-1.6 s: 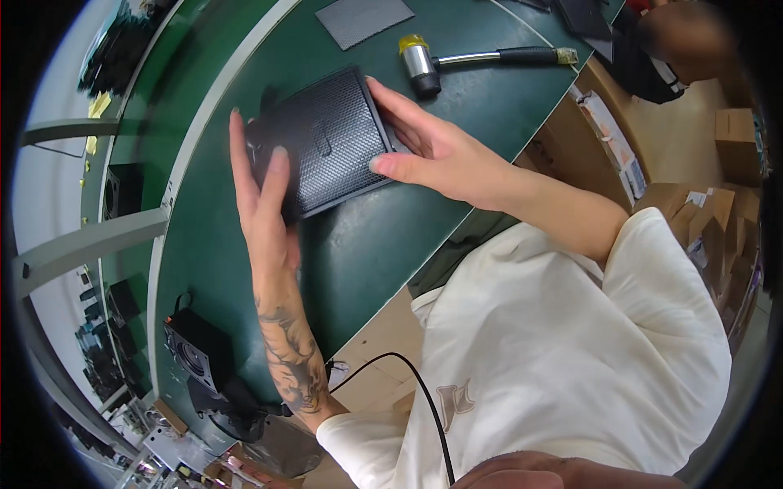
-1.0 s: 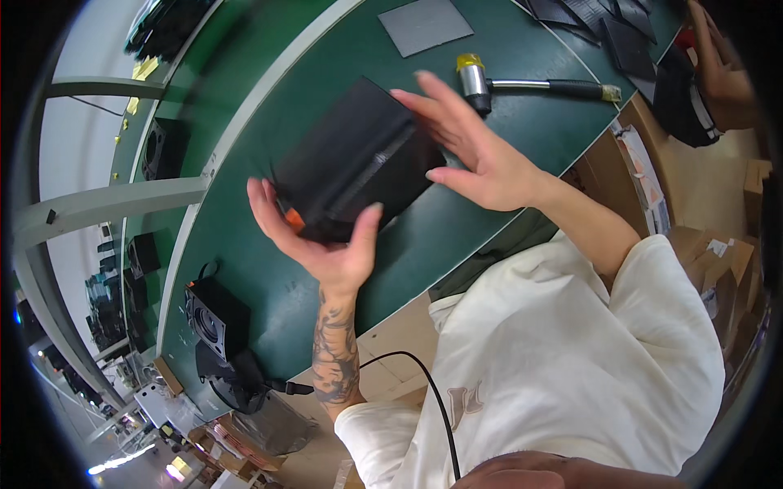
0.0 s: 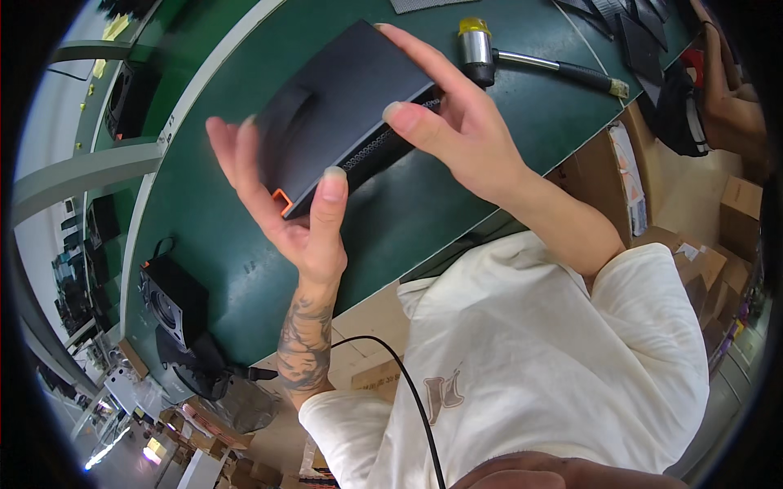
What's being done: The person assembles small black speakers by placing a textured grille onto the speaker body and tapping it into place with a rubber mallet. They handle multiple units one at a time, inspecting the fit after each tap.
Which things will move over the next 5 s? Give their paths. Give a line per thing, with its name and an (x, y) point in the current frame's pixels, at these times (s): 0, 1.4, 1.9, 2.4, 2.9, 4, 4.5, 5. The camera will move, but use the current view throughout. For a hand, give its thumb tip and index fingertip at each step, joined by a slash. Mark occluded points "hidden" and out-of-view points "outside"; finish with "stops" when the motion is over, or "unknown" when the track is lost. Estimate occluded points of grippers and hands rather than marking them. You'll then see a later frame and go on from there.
black speaker with textured grille: (346, 120) (332, 163) (314, 163) (316, 150) (314, 154) (313, 153) (312, 166) (314, 154)
mallet with yellow and black tips: (526, 61) (526, 61) (526, 61) (444, 45) (420, 85) (445, 76) (445, 101) (437, 124)
left hand: (337, 177)/(233, 123) (248, 166)/(246, 147) (240, 161)/(230, 142) (303, 177)/(291, 134) (299, 176)/(289, 135) (297, 178)/(287, 135) (302, 186)/(288, 140) (296, 179)/(290, 137)
right hand: (384, 124)/(380, 41) (328, 113)/(317, 69) (501, 92)/(485, 51) (458, 61)/(437, 54) (417, 90)/(402, 84) (436, 69)/(432, 106) (446, 123)/(410, 88) (454, 134)/(414, 103)

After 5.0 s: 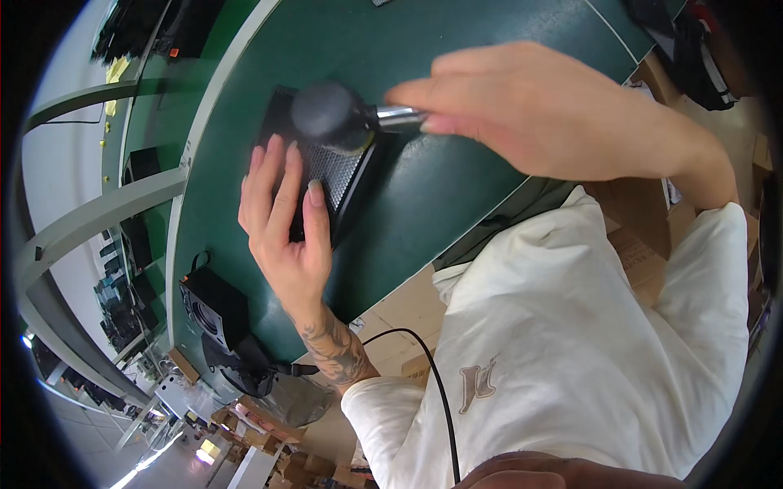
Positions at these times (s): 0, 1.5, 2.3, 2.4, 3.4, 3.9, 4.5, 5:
black speaker with textured grille: (318, 161) (323, 154) (315, 159) (316, 159) (317, 182) (330, 153) (331, 154) (340, 161)
mallet with yellow and black tips: (418, 117) (454, 230) (401, 153) (404, 152) (483, 30) stops
left hand: (305, 188)/(292, 149) (308, 174)/(287, 138) (306, 170)/(287, 137) (306, 170)/(287, 137) (261, 196)/(236, 176) (283, 231)/(246, 177) (322, 220)/(239, 181) (322, 235)/(238, 181)
right hand: (442, 123)/(395, 99) (474, 201)/(418, 216) (437, 162)/(382, 147) (436, 159)/(382, 144) (380, 226)/(338, 145) (400, 158)/(359, 63) (379, 182)/(368, 53) (380, 176)/(379, 47)

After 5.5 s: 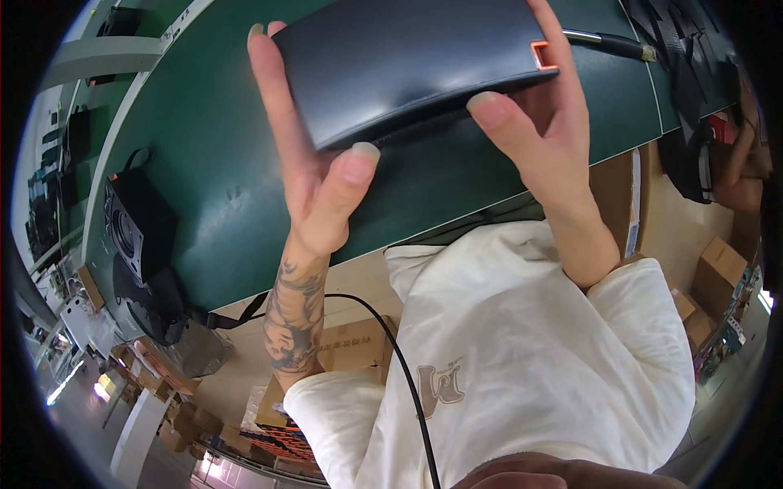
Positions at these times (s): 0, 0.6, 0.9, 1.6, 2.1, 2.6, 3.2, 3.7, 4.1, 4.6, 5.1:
black speaker with textured grille: (414, 67) (419, 57) (417, 57) (427, 68) (420, 47) (410, 53) (417, 62) (426, 71) (417, 58) (417, 74) (413, 75)
left hand: (368, 155)/(252, 41) (365, 136)/(256, 31) (381, 151)/(255, 29) (357, 122)/(265, 26) (345, 120)/(262, 25) (348, 123)/(269, 38) (391, 125)/(289, 43) (382, 116)/(258, 36) (322, 119)/(252, 52) (328, 157)/(248, 89) (410, 135)/(256, 45)
right hand: (473, 103)/outside (465, 92)/outside (470, 87)/outside (448, 103)/outside (458, 88)/outside (442, 95)/outside (437, 109)/outside (445, 122)/outside (421, 107)/outside (450, 136)/(482, 5) (576, 63)/(571, 11)

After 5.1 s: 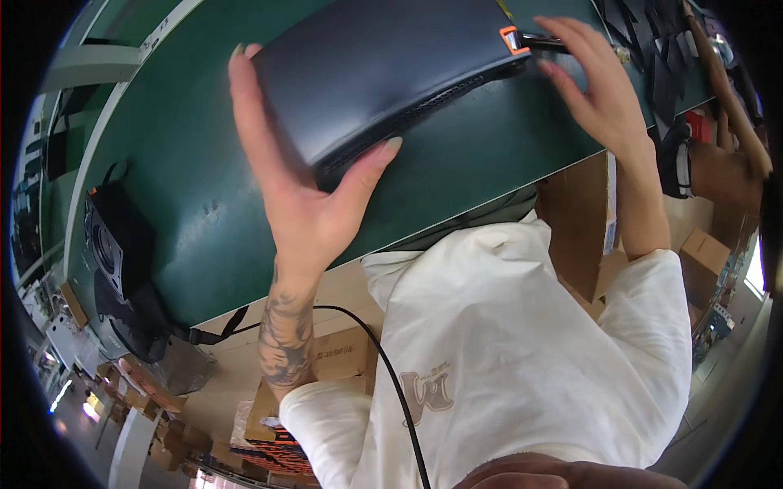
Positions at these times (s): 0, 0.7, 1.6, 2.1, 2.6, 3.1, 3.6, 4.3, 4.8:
black speaker with textured grille: (385, 86) (386, 64) (370, 64) (385, 66) (395, 62) (388, 63) (398, 66) (395, 78) (394, 72)
mallet with yellow and black tips: (548, 44) (586, 97) (541, 69) (614, 26) (564, 38) (587, 51) stops
left hand: (383, 145)/(233, 58) (395, 135)/(284, 48) (406, 138)/(372, 95) (407, 137)/(295, 38) (367, 135)/(282, 52) (364, 139)/(280, 55) (362, 138)/(236, 59) (375, 142)/(245, 75) (365, 137)/(256, 69)
right hand: (548, 67)/(544, 17) (617, 129)/(603, 83) (581, 127)/(570, 67) (622, 65)/(610, 44) (552, 36)/(551, 19) (434, 106)/outside (440, 125)/outside (411, 153)/(498, 36) (403, 146)/(481, 3)

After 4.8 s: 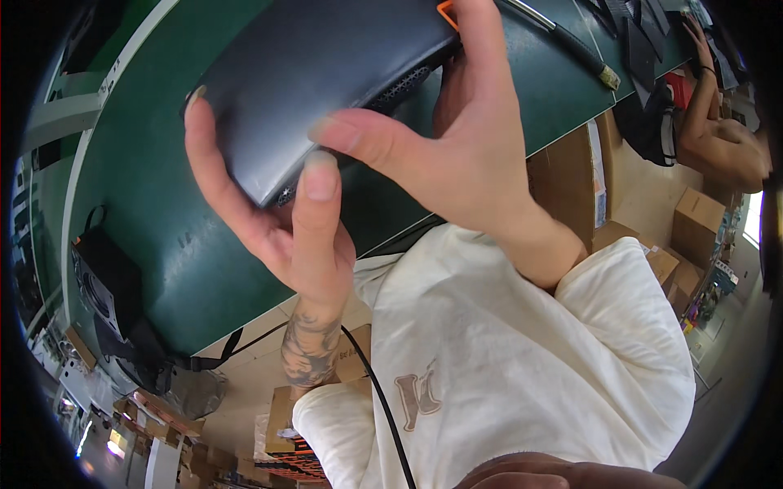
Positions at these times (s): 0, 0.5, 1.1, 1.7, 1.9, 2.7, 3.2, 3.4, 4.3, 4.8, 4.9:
black speaker with textured grille: (321, 86) (326, 84) (323, 90) (311, 68) (308, 58) (318, 74) (309, 79) (304, 83) (313, 79) (309, 88) (309, 89)
mallet with yellow and black tips: (544, 24) (544, 24) (544, 24) (544, 24) (544, 24) (522, 8) outside outside outside (247, 45) (246, 43)
left hand: (300, 162)/(188, 109) (292, 177)/(173, 131) (303, 163)/(213, 115) (288, 146)/(224, 91) (282, 150)/(230, 87) (221, 84)/(212, 48) (245, 88)/(210, 55) (249, 81)/(206, 52) (255, 78)/(215, 48) (166, 110)/(208, 55) (168, 107)/(206, 56)
right hand: (344, 163)/outside (337, 169)/outside (365, 124)/outside (357, 109)/(333, 6) (343, 91)/outside (524, 20)/outside outside outside outside (307, 43)/(229, 33) (301, 43)/(225, 33)

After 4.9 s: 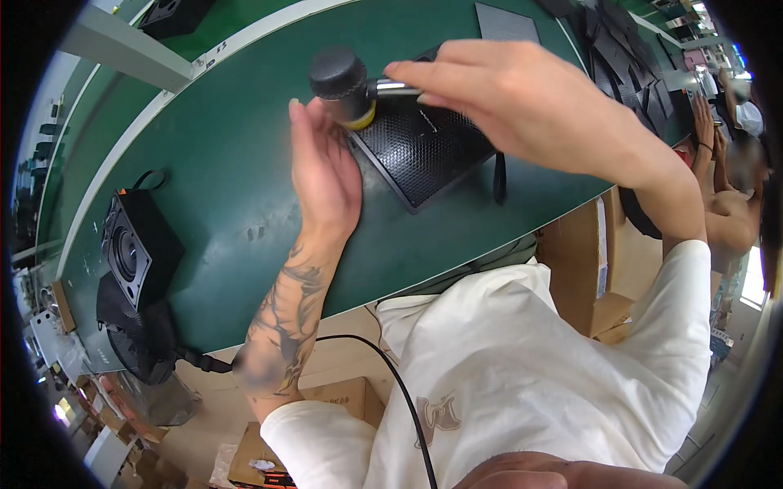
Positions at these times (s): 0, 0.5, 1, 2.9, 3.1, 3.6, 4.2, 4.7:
black speaker with textured grille: (422, 137) (428, 129) (437, 129) outside outside outside stops
mallet with yellow and black tips: (416, 88) (482, 170) (556, 130) (561, 144) stops
left hand: (295, 106)/(334, 79) (353, 104)/(354, 84) (336, 111)/(326, 83) (268, 2)/outside outside (323, 15)/outside (309, 149)/(318, 138) (317, 134)/(324, 123)
right hand: (446, 104)/(400, 73) (526, 178)/(469, 152) (560, 146)/(545, 110) (493, 203)/(477, 183) (484, 193)/(468, 175) (494, 207)/(475, 188) outside outside

